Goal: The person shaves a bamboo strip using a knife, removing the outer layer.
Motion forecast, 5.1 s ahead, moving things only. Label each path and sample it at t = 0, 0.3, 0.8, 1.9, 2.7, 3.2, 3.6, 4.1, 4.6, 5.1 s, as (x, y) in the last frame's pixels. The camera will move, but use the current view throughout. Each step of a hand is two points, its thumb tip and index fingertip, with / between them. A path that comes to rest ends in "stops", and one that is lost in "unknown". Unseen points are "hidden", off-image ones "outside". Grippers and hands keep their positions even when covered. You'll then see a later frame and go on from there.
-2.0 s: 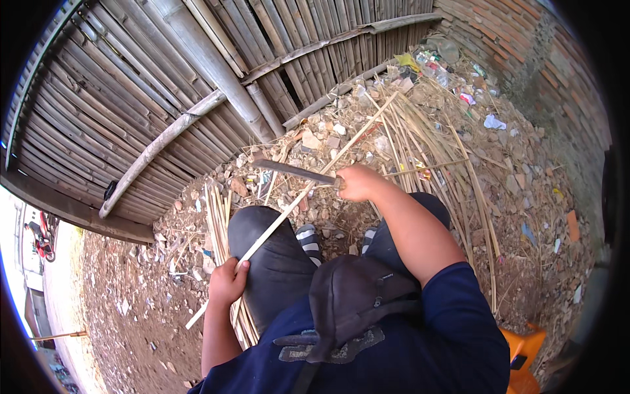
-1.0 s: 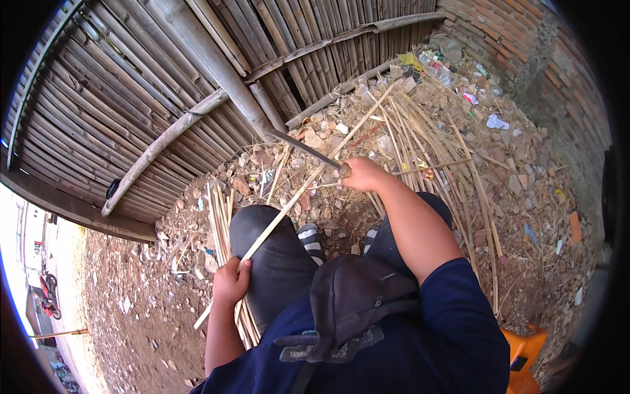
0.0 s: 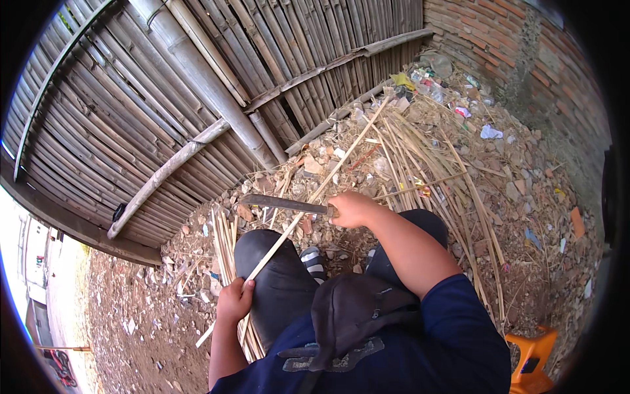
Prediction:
long-bladed knife: (287, 204) (307, 180) (296, 196) stops
right hand: (333, 222)/(334, 208) (341, 209)/(345, 198) (337, 217)/(338, 205) stops

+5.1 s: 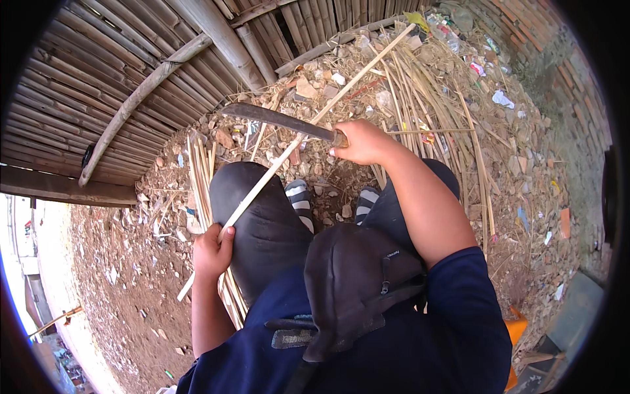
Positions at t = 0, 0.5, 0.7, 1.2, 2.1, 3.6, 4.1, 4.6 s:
long-bladed knife: (283, 120) (280, 135) (278, 137) (309, 105) (281, 123) (296, 107) (298, 111) (287, 118)
thin bamboo strip: (298, 140) (294, 147) (295, 149) (297, 150) (294, 127) (308, 134) (301, 127) (297, 124)
left hand: (232, 226)/(220, 243) (231, 227)/(220, 241) (232, 225)/(221, 239) (229, 224)/(218, 238) (229, 234)/(223, 247) stops
right hand: (334, 153)/(336, 135) (334, 157)/(335, 144) (333, 163)/(331, 149) (345, 138)/(347, 133) (332, 156)/(334, 146) (337, 153)/(345, 144) (336, 157)/(343, 146) (333, 153)/(341, 145)

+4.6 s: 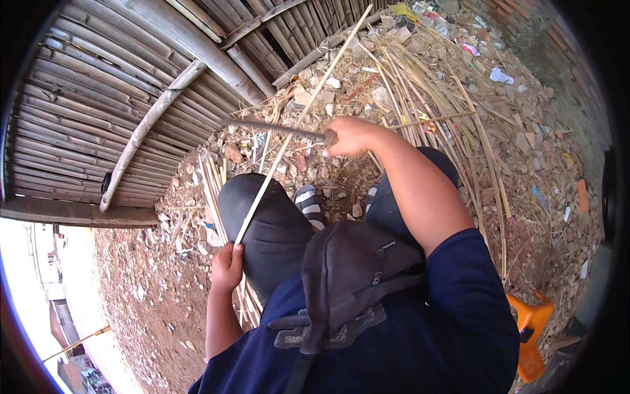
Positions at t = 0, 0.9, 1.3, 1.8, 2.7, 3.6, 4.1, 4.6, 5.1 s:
long-bladed knife: (280, 129) (296, 90) (309, 53) (377, 25) (453, 234) hidden hidden hidden hidden
thin bamboo strip: (292, 133) (202, 211) hidden hidden hidden hidden hidden hidden hidden
left hand: (240, 246)/(235, 260) (229, 307)/(224, 311) (260, 309)/(260, 312) (250, 293)/(249, 298) (258, 278)/(256, 283) (266, 274)/(266, 281) (271, 272)/(276, 286) (271, 262)/(276, 271) (273, 269)/(278, 274)
right hand: (327, 155)/(335, 147) (336, 126)/(342, 114) (342, 106)/(354, 99) (387, 84)/(399, 89) (449, 262)/(453, 259) (435, 239)/(438, 238) (441, 241)/(446, 241) (461, 239)/(469, 236) (491, 236)/(500, 232)

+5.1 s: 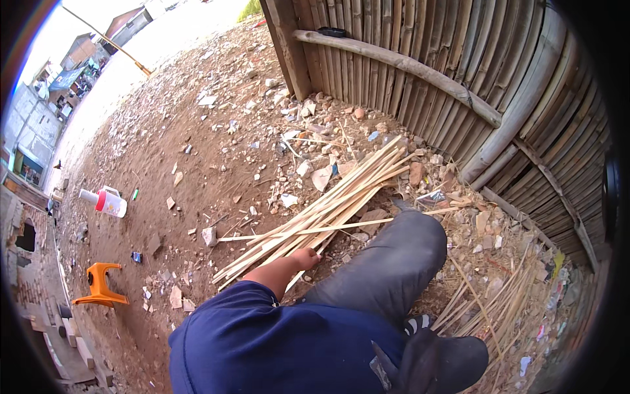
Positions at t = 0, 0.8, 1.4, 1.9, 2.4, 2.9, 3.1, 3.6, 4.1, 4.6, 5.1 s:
long-bladed knife: hidden hidden hidden outside (516, 378) (485, 272) (474, 255) (489, 244) (488, 246) (484, 248) (492, 242)
thin bamboo strip: hidden hidden (538, 360) (514, 312) (462, 281) (474, 260) (473, 244) (463, 250) (468, 252) (470, 253) (474, 249)
left hand: (322, 257)/(316, 262) (346, 216)/(342, 215) (505, 322)/(523, 310) (503, 333)/(536, 319) (454, 272)/(447, 254) (367, 269)/(352, 265) (361, 261)/(346, 259) (359, 257)/(345, 255) (361, 257)/(345, 255) (360, 257)/(340, 257) (363, 250)/(345, 249)
right hand: outside outside outside outside outside (480, 325)/(488, 319) (478, 299)/(486, 293) (476, 290)/(477, 291) (473, 293)/(478, 288) (480, 294)/(488, 287) (478, 285)/(482, 286)

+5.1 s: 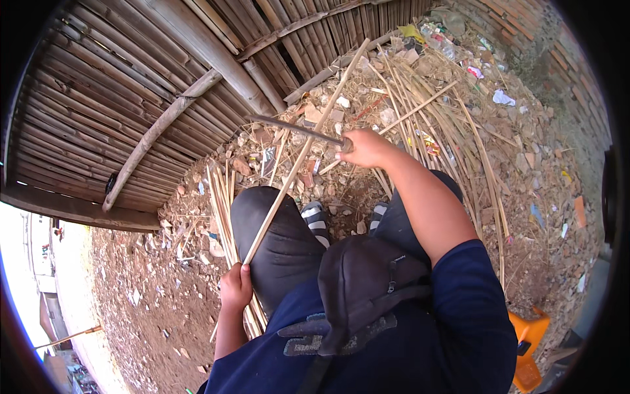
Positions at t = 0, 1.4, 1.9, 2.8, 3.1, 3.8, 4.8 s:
long-bladed knife: (301, 130) (293, 168) (299, 154) (292, 164) (289, 182) (289, 164) (293, 157)
thin bamboo strip: (306, 150) (324, 161) (323, 151) (297, 150) (306, 168) (315, 159) (315, 161)
right hand: (339, 159)/(348, 152) (353, 169)/(353, 163) (352, 168)/(357, 160) (345, 164)/(344, 149) (345, 181)/(346, 167) (348, 171)/(344, 162) (349, 171)/(349, 159)

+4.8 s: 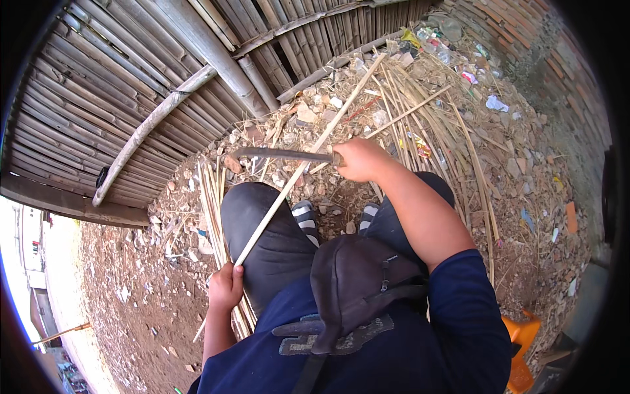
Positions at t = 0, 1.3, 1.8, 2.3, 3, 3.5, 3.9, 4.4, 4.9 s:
long-bladed knife: (286, 154) (296, 132) (283, 147) (283, 147) (284, 148) (302, 124) (302, 123) (286, 159) (283, 162)
thin bamboo strip: (308, 159) (307, 150) (306, 146) (307, 146) (305, 148) (306, 152) stops
right hand: (342, 170)/(342, 158) (344, 159)/(345, 149) (336, 167)/(338, 156) (336, 165)/(340, 156) (340, 167)/(340, 158) (347, 152)/(349, 147) (347, 153)/(348, 146) (344, 170)/(343, 165) (341, 174)/(339, 165)

